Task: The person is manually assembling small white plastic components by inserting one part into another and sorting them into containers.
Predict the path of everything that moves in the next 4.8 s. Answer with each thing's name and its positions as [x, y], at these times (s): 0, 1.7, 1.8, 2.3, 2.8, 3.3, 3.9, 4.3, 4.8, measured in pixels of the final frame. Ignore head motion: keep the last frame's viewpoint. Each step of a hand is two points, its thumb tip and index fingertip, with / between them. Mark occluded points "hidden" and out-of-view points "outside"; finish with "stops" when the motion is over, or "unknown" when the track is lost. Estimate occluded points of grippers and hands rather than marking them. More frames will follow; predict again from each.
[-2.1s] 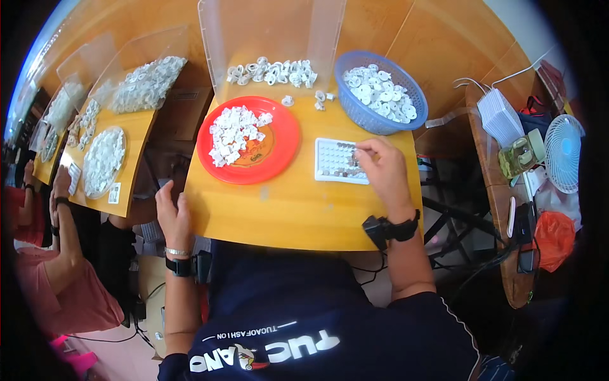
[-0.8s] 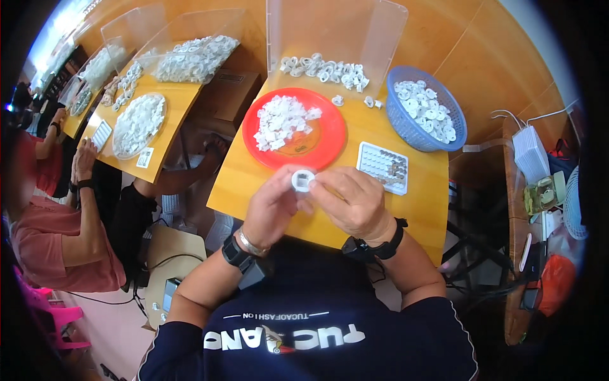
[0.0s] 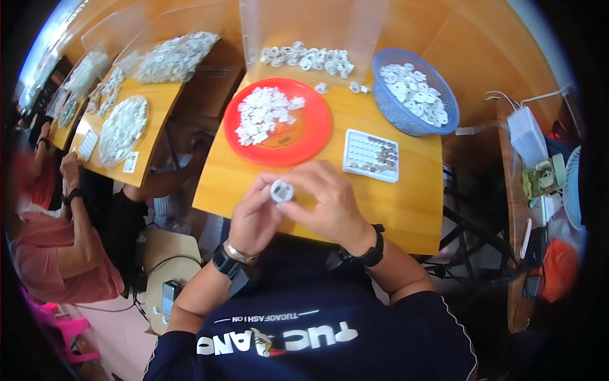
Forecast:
round white plastic housing: [282, 190] [290, 198] [290, 198] stops
left hand: [268, 186]/[279, 179] [278, 194]/[288, 192] [279, 194]/[288, 192] [281, 202]/[287, 202] [281, 200]/[289, 200] stops
right hand: [288, 201]/[287, 175] [302, 200]/[306, 194] [302, 200]/[306, 195] [294, 207]/[305, 201] [297, 207]/[304, 204] [298, 206]/[297, 203] [299, 202]/[302, 202] [295, 208]/[297, 206] [299, 204]/[305, 203]

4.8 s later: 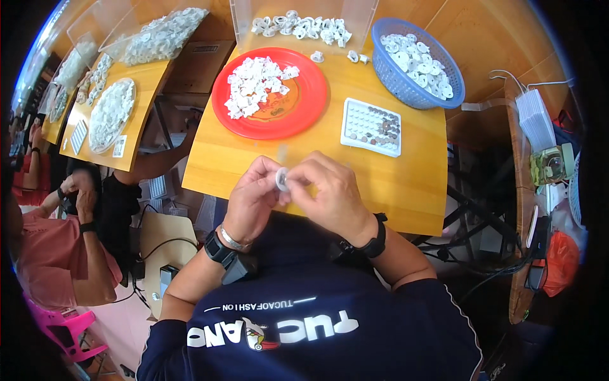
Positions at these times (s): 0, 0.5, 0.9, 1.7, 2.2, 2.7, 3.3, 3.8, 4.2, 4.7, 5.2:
silver button battery: hidden hidden hidden [344, 138] [292, 176] [280, 181] hidden hidden hidden hidden hidden
left hand: [273, 172]/[279, 173] [277, 177]/[282, 178] [262, 173]/[272, 173] [262, 175]/[273, 176] [261, 173]/[273, 175] [266, 174]/[275, 175] [272, 175]/[278, 177] stops
right hand: [294, 180]/[300, 179] [289, 186]/[294, 186] [378, 133]/[378, 131] [354, 136]/[348, 137] [300, 177]/[296, 171] [293, 180]/[287, 177] [294, 182]/[288, 178] [294, 182]/[291, 179] [295, 181]/[297, 179] [292, 183]/[297, 184] [288, 184]/[291, 185]

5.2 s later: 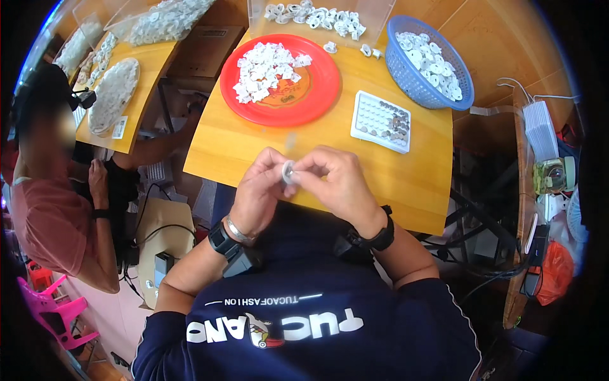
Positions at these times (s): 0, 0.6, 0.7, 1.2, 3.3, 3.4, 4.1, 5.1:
round white plastic housing: [288, 172] [287, 170] [287, 170] [284, 169] [251, 154] [249, 153] [244, 156] [257, 155]
left hand: [279, 163]/[285, 167] [277, 164]/[283, 164] [278, 164]/[284, 164] [276, 162]/[282, 162] [240, 151]/[246, 150] [238, 150]/[245, 150] [238, 152]/[242, 152] [240, 149]/[252, 150]
right hand: [296, 173]/[299, 174] [293, 171]/[296, 164] [293, 171]/[295, 166] [290, 166]/[291, 163] [265, 113]/[264, 103] [261, 122]/[260, 110] [250, 157]/[248, 145] [284, 111]/[276, 113]

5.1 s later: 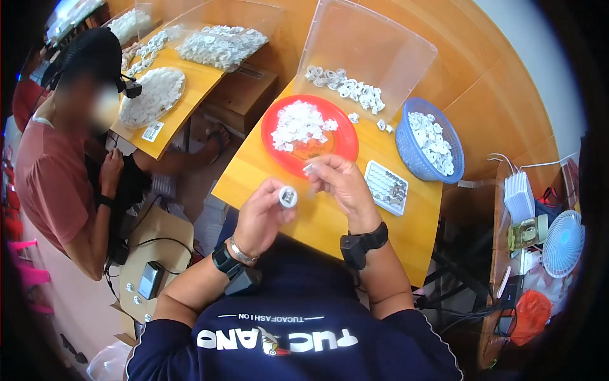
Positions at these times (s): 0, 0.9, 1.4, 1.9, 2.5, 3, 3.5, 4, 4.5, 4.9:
round white plastic housing: [287, 196] [296, 200] [297, 197] [303, 199] [301, 196] [304, 200] [295, 201] [357, 172] hidden hidden
small white plastic cover: [308, 169] [312, 188] [297, 197] [304, 198] [301, 194] [304, 198] [295, 199] [357, 172] hidden hidden
left hand: [275, 188]/[283, 191] [286, 193]/[294, 195] [289, 190]/[297, 191] [296, 194]/[302, 193] [296, 197]/[304, 189] [295, 202]/[303, 193] [294, 202]/[298, 197] [288, 190]/[297, 187] [290, 196]/[297, 198] [292, 199]/[299, 203]
right hand: [316, 166]/[308, 165] [317, 184]/[315, 179] [303, 196]/[305, 193] [307, 199]/[313, 195] [310, 199]/[314, 193] [310, 202]/[314, 200] [303, 203]/[304, 202] [367, 175]/[366, 170] [366, 115]/[370, 114] [352, 117]/[362, 119]

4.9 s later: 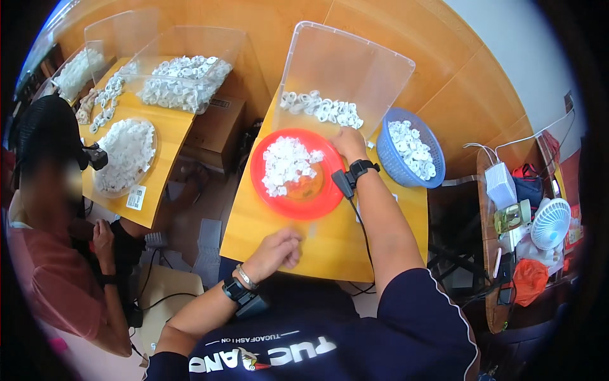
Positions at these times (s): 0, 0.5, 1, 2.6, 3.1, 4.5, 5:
round white plastic housing: [336, 151] [337, 164] [355, 218] [316, 222] [311, 230] [314, 241] [318, 248]
left hand: [294, 240]/[300, 241] [291, 232]/[293, 222] [357, 233]/[358, 206] [323, 229]/[325, 211] [306, 231]/[317, 224] [310, 242]/[316, 238] [316, 249]/[320, 242]
right hand: [330, 139]/[340, 138] [352, 159]/[341, 158] [368, 208]/[354, 207] [328, 227]/[326, 221] [323, 239]/[326, 220] [341, 243]/[344, 238] [333, 253]/[339, 249]

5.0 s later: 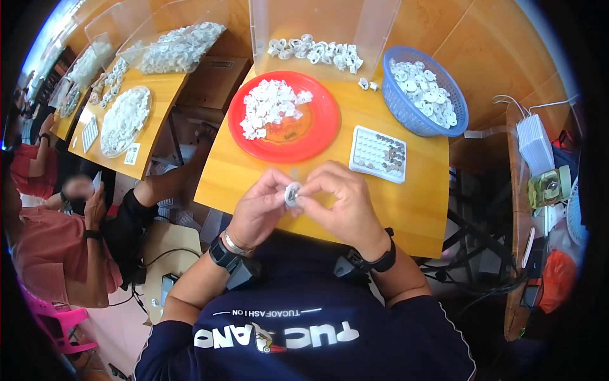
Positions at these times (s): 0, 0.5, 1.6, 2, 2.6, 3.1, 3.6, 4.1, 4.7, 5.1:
round white plastic housing: [292, 194] [294, 199] [280, 189] [282, 188] [279, 190] [277, 190] [280, 191] [285, 194] [284, 193] [289, 195]
silver button battery: hidden hidden hidden hidden hidden hidden hidden [315, 181] [290, 189] hidden
left hand: [280, 192]/[291, 185] [285, 197]/[292, 193] [265, 186]/[276, 183] [267, 187]/[279, 182] [264, 188]/[273, 186] [263, 188]/[275, 185] [266, 189]/[278, 186] [270, 190]/[282, 186] [272, 190]/[282, 186] [280, 192]/[287, 189]
right hand: [303, 198]/[308, 194] [305, 199]/[308, 197] [375, 164]/[373, 161] [376, 163]/[373, 162] [367, 164]/[366, 161] [367, 161]/[369, 162] [368, 157]/[370, 159] [319, 182]/[320, 177] [299, 193]/[302, 190] [300, 195]/[300, 197]

